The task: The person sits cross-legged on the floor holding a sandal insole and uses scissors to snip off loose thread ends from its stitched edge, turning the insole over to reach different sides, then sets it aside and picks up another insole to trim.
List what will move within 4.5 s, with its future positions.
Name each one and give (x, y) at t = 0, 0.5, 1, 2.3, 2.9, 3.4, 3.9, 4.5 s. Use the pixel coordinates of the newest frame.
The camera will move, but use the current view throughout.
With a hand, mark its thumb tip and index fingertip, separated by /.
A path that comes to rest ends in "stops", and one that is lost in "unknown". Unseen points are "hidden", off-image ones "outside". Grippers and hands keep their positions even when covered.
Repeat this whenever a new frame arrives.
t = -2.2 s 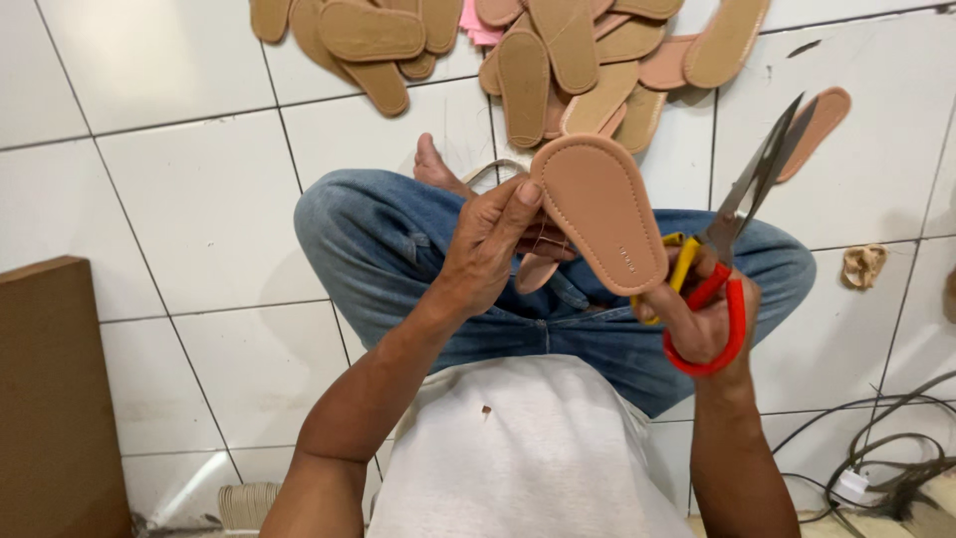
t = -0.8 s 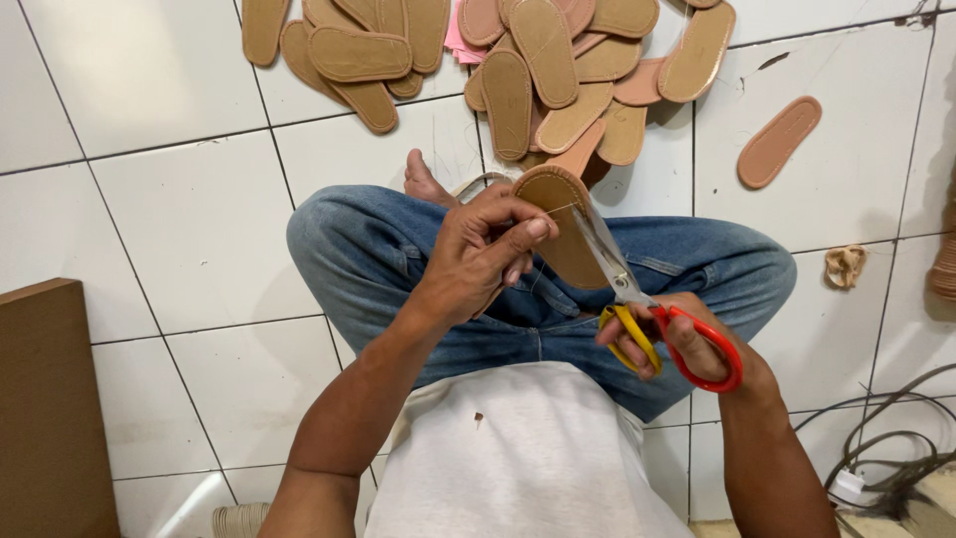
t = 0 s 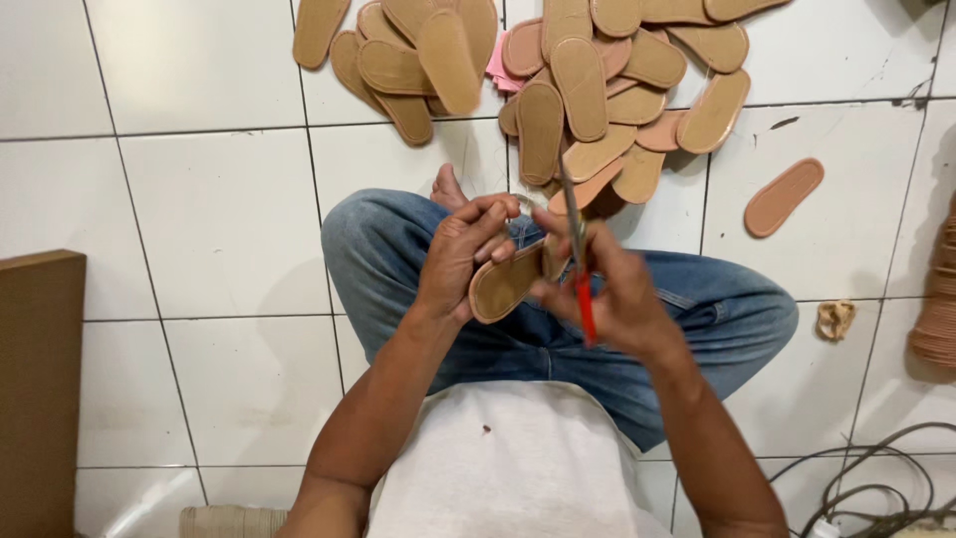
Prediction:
scissors with red and yellow handles: (578, 254) (663, 251) hidden (802, 204) (732, 349) (633, 354) (630, 335) (628, 327)
pink stitched insole with tan underside: (448, 63) (448, 63) (428, 32) (357, 5) (357, 5) hidden hidden hidden
pink stitched insole with tan underside: (511, 281) (628, 229) outside (698, 256) (616, 235) (623, 243) (626, 229) (627, 219)
pink stitched insole with tan underside: hidden (583, 248) (761, 145) hidden (559, 261) (551, 279) (555, 271) (548, 267)
left hand: (493, 209)/(510, 210) (531, 176)/(555, 165) (459, 125)/(492, 75) (571, 122)/(610, 123) (553, 199)/(592, 201) (560, 208)/(597, 214) (559, 186)/(599, 197) (554, 179)/(597, 191)
right hand: (534, 289)/(562, 252) (637, 241)/(664, 247) (893, 153)/(926, 164) (722, 248)/(730, 223) (789, 417)/(674, 369) (700, 383)/(638, 416) (697, 363)/(642, 387) (700, 357)/(639, 381)

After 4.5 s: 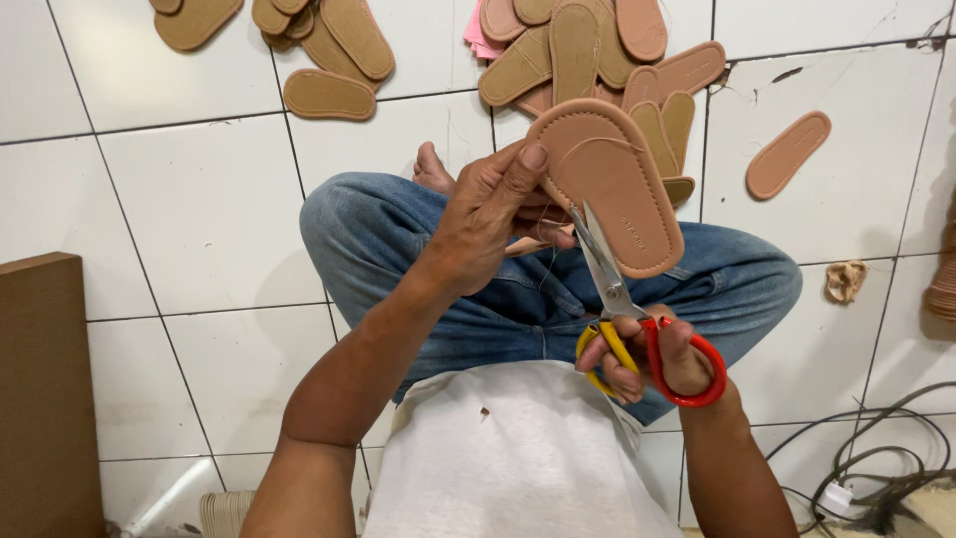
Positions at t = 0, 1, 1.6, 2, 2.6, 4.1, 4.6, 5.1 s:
scissors with red and yellow handles: (618, 299) (610, 287) (724, 204) (677, 216) (679, 266) (716, 169) (626, 298) (621, 297)
pink stitched insole with tan underside: (608, 187) (601, 177) (618, 190) (615, 225) (590, 197) (388, 40) stops
pink stitched insole with tan underside: (529, 242) hidden hidden (604, 188) (523, 272) (617, 209) (597, 183) (597, 192)
left hand: (528, 149)/(577, 159) (537, 150)/(581, 150) (568, 218)/(582, 216) (579, 232)/(591, 228) (566, 197)/(573, 210) (535, 174)/(584, 159) (518, 139)/(558, 146) (528, 143)/(561, 166)
right hand: (691, 326)/(632, 352) (686, 317)/(627, 339) (673, 244)/(657, 260) (671, 256)/(640, 278) (684, 294)/(636, 301) (645, 215)/(652, 208) (703, 334)/(598, 346) (696, 321)/(599, 361)

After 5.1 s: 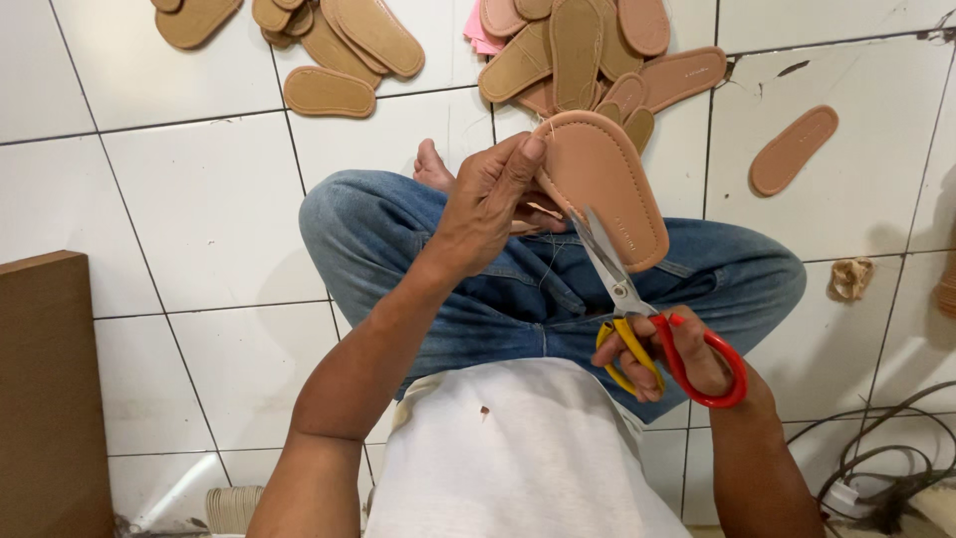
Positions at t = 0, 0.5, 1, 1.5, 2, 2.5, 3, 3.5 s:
scissors with red and yellow handles: (624, 296) (618, 294) (612, 296) (606, 290) (603, 281) (621, 289) (611, 281) (784, 197)
pink stitched insole with tan underside: (600, 190) (602, 192) (609, 191) (621, 172) (636, 132) (622, 138) (631, 148) (637, 189)
left hand: (530, 140)/(564, 163) (525, 144)/(566, 156) (525, 151)/(567, 157) (521, 152)/(563, 169) (516, 164)/(570, 152) (506, 160)/(554, 162) (519, 164)/(571, 178) (537, 174)/(589, 176)
right hand: (701, 321)/(603, 361) (697, 324)/(616, 349) (694, 324)/(622, 354) (686, 326)/(577, 351) (681, 330)/(559, 334) (712, 319)/(613, 359) (697, 306)/(605, 351) (720, 234)/(694, 242)

